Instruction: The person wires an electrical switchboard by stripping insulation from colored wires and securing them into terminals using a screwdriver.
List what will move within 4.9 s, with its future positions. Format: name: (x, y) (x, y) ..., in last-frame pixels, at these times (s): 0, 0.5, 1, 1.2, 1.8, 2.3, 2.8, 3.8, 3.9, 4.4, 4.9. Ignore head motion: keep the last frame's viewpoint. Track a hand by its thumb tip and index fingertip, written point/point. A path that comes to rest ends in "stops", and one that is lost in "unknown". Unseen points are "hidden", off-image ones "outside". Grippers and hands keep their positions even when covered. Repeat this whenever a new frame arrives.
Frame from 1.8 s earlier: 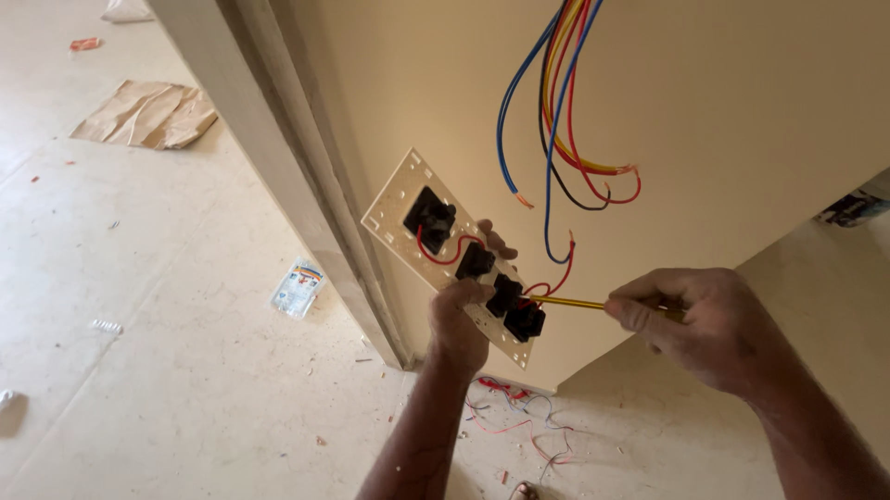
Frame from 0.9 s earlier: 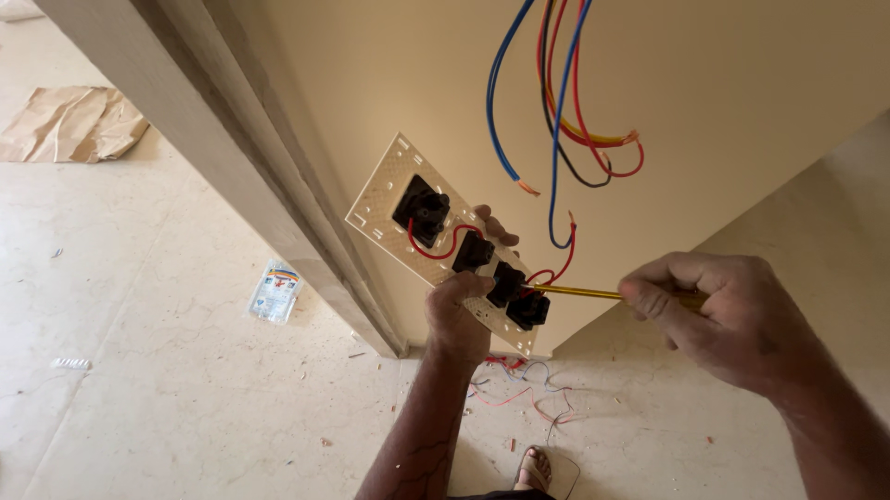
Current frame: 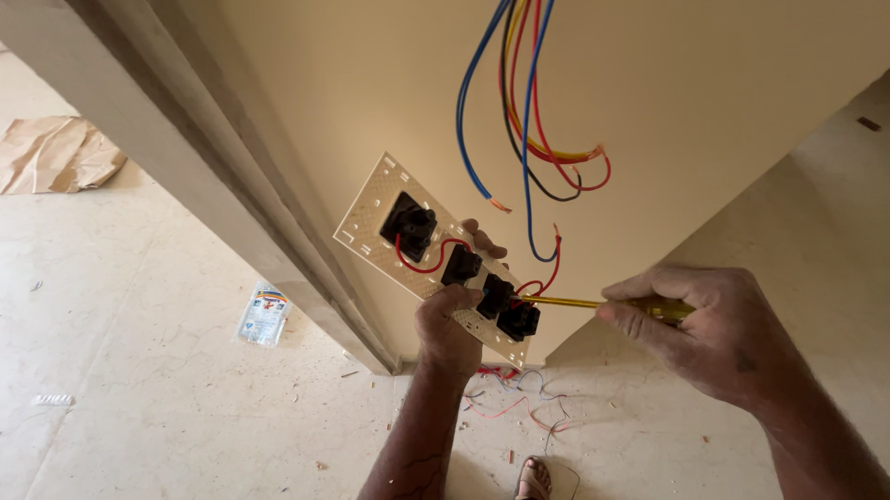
white switchboard plate with black modules: (442, 260) (448, 256) (446, 259) (452, 261) (478, 266) (498, 285) (494, 284) (495, 277) (500, 280) (490, 291) (485, 281)
yellow screwdriver: (612, 306) (617, 304) (661, 325) (650, 273) (586, 274) (599, 271) (537, 316) (553, 336) (554, 318) (530, 295) (519, 301)
long thin blue wire: (526, 136) (526, 136) (526, 136) (526, 136) (580, 133) (575, 134) (560, 137) (573, 147) (552, 148) (545, 144) (535, 147)
left hand: (468, 300)/(479, 244) (474, 297)/(484, 240) (469, 295)/(483, 241) (476, 297)/(488, 241) (504, 275)/(509, 238) (533, 298)/(527, 248) (481, 248)/(527, 242) (481, 221)/(530, 238) (482, 221)/(535, 241) (471, 243)/(530, 249) (496, 310)/(513, 295)
right hand: (608, 314)/(616, 301) (613, 317)/(617, 297) (669, 342)/(672, 314) (615, 306)/(632, 284) (553, 286)/(551, 273) (548, 291)/(546, 279) (576, 317)/(553, 298) (563, 318)/(539, 308) (556, 318)/(540, 307) (540, 301)/(513, 287) (517, 309)/(511, 311)

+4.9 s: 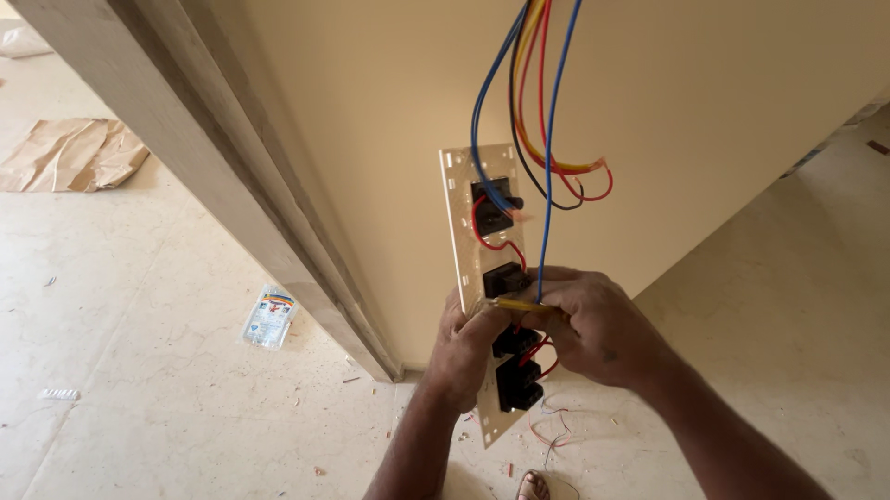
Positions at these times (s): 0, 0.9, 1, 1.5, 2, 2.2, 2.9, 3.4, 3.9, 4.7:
white switchboard plate with black modules: (492, 285) (518, 289) (513, 287) (501, 280) (469, 271) (467, 271) (456, 272) (452, 265) (448, 261) (443, 259)
yellow screwdriver: (526, 306) (546, 290) (560, 294) (602, 277) (657, 335) (668, 341) (626, 318) (615, 315) (599, 313) (598, 314)
long thin blue wire: (548, 153) (543, 139) (536, 137) (496, 132) (472, 146) (470, 147) (463, 143) (463, 143) (456, 130) (457, 123)
left hand: (502, 313)/(519, 299) (545, 288)/(555, 285) (537, 285)/(555, 281) (509, 268)/(537, 261) (479, 263)/(502, 251) (476, 263)/(494, 247) (468, 265)/(494, 252) (466, 263)/(485, 246) (463, 262)/(480, 244) (461, 265)/(473, 241)
right hand: (523, 313)/(517, 315) (533, 317)/(529, 318) (538, 317)/(532, 316) (584, 327)/(586, 299) (655, 349)/(658, 335) (662, 355)/(660, 336) (625, 328)/(631, 312) (611, 331)/(624, 299) (601, 318)/(617, 311) (597, 332)/(616, 312)

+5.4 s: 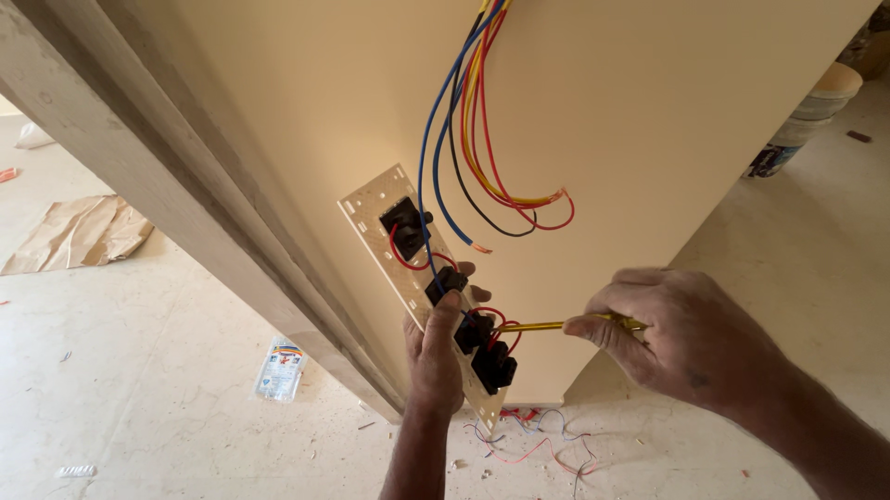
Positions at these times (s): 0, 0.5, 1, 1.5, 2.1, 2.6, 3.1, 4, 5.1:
white switchboard plate with black modules: (431, 290) (427, 289) (429, 287) (426, 284) (430, 282) (426, 268) (413, 235) (410, 220) (411, 216)
yellow screwdriver: (573, 325) (573, 323) (570, 323) (563, 311) (561, 313) (559, 316) (557, 299) (560, 280) (553, 267)
long thin blue wire: (423, 160) (419, 156) (424, 154) (426, 153) (428, 153) (401, 145) (371, 134) (368, 125) (368, 124)
left hand: (447, 296)/(457, 272) (448, 295)/(454, 269) (447, 297)/(455, 271) (444, 294)/(456, 268) (448, 291)/(456, 267) (447, 283)/(461, 266) (437, 255)/(451, 226) (436, 244)/(445, 210) (437, 241)/(448, 208)
right hand: (576, 340)/(592, 329) (576, 349)/(598, 323) (574, 353)/(584, 322) (563, 330)/(581, 312) (560, 334)/(572, 304) (566, 325)/(585, 322) (561, 320)/(569, 309) (565, 294)/(567, 276) (564, 285)/(564, 270)

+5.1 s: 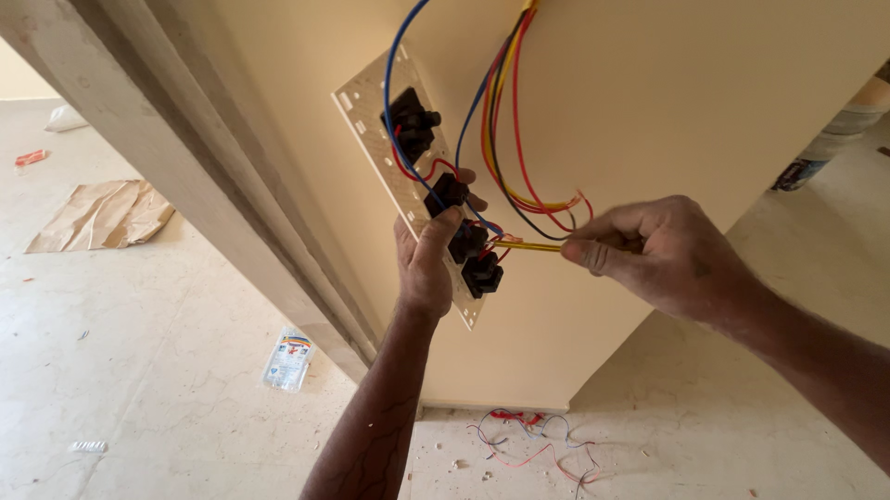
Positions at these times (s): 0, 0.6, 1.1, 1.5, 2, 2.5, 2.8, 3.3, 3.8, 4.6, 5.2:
white switchboard plate with black modules: (424, 187) (438, 184) (439, 176) (437, 180) (432, 193) (409, 184) (411, 196) (412, 215) (408, 219) (425, 231) (427, 283)
yellow screwdriver: (566, 249) (567, 252) (562, 248) (569, 249) (568, 254) (556, 248) (551, 253) (554, 268) (555, 267) (544, 286) (681, 238)
long thin blue wire: (387, 90) (397, 84) (386, 72) (387, 65) (397, 59) (390, 53) (409, 34) (407, 39) (415, 35) (435, 44) (535, 83)
left hand: (449, 214)/(462, 182) (457, 216)/(470, 179) (456, 207)/(470, 177) (449, 230)/(473, 176) (442, 249)/(471, 190) (429, 238)/(453, 179) (426, 246)/(449, 187) (425, 263)/(450, 207) (421, 266)/(445, 208) (432, 280)/(458, 222) (426, 304)/(458, 262)
right hand: (576, 266)/(577, 252) (569, 271)/(570, 259) (566, 256)/(567, 265) (571, 262)/(589, 250) (575, 277)/(591, 246) (560, 264)/(572, 251) (558, 265)/(559, 253) (561, 292)/(566, 260) (555, 283)/(563, 259) (548, 296)/(566, 296) (608, 268)/(654, 250)

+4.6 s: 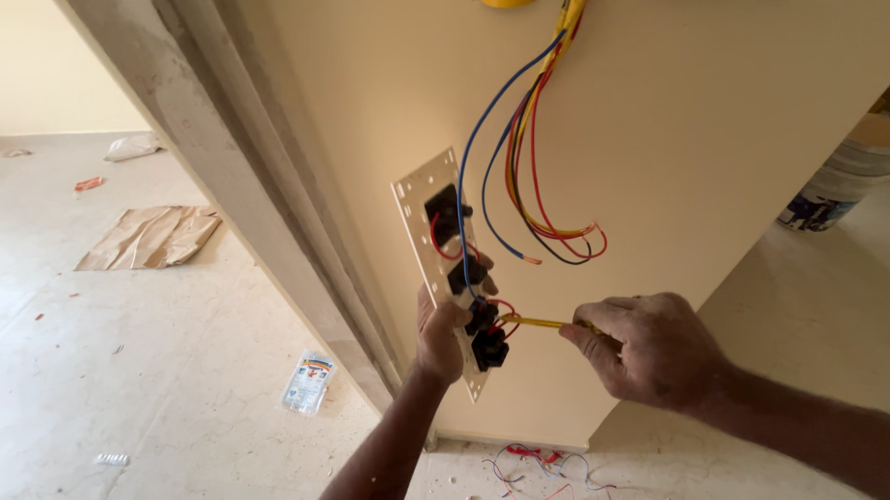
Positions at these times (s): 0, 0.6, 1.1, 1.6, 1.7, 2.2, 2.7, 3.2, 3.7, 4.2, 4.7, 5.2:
white switchboard plate with black modules: (452, 269) (451, 317) (481, 336) (522, 351) (529, 342) (545, 316) (530, 309) stops
yellow screwdriver: (562, 325) (693, 285) (581, 238) (555, 210) (530, 195) (545, 241) (551, 340) (539, 360) (540, 373) (548, 370) (551, 368) (579, 357)
long thin blue wire: (474, 132) (548, 168) stops
black wire: (512, 187) (512, 187) (512, 187) (513, 159) (502, 166) (495, 168) (533, 188) (520, 192) (512, 195) (503, 203) (498, 204) (506, 207)
left hand: (457, 314)/(482, 261) (450, 336)/(480, 297) (502, 357)/(493, 304) (538, 376)/(507, 320) (548, 371)/(530, 324) (541, 339)/(560, 345) (508, 333)/(518, 329) (531, 329)/(523, 329) (523, 332)/(519, 324) stops
right hand: (566, 334)/(583, 335) (623, 310)/(667, 295) (550, 248)/(556, 231) (541, 217)/(549, 208) (524, 212)/(538, 214) (510, 254)/(516, 258) (532, 338)/(534, 339) (541, 349)/(541, 335) (535, 353)/(542, 341) (531, 360)/(543, 334) (535, 351)/(545, 330) (540, 355)/(544, 347)

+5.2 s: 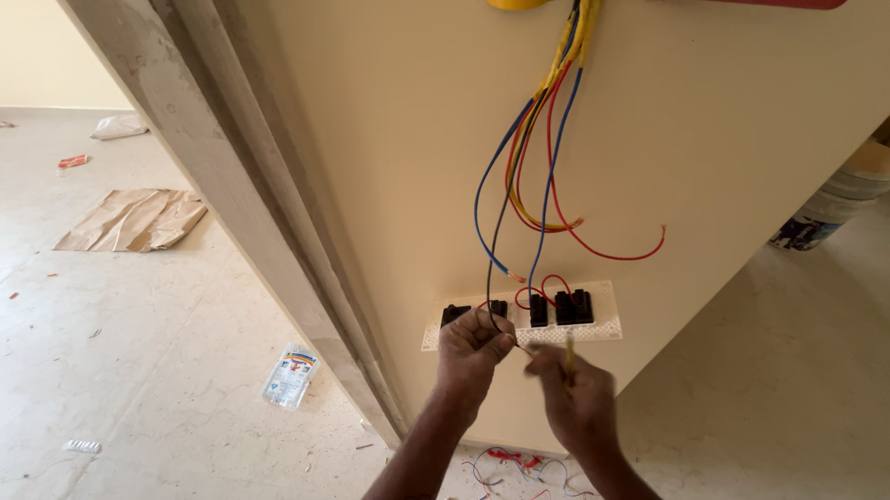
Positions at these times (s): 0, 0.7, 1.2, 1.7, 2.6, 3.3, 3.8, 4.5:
white switchboard plate with black modules: (524, 315) (524, 315) (524, 315) (524, 315) (553, 329) (540, 318) stops
yellow screwdriver: (569, 364) (564, 343) (571, 355) (571, 345) (566, 335) (599, 345) (578, 338) (558, 321)
left hand: (510, 340)/(508, 333) (503, 337)/(499, 330) (509, 336)/(502, 333) (497, 331)/(497, 340) (479, 340)/(493, 318) (499, 329)/(488, 303) stops
right hand: (530, 360)/(534, 352) (523, 347)/(522, 342) (530, 350)/(515, 353) (521, 349)/(517, 346) (529, 342)/(530, 333) (602, 348)/(612, 334) (573, 348)/(580, 328) (545, 334)/(555, 314)

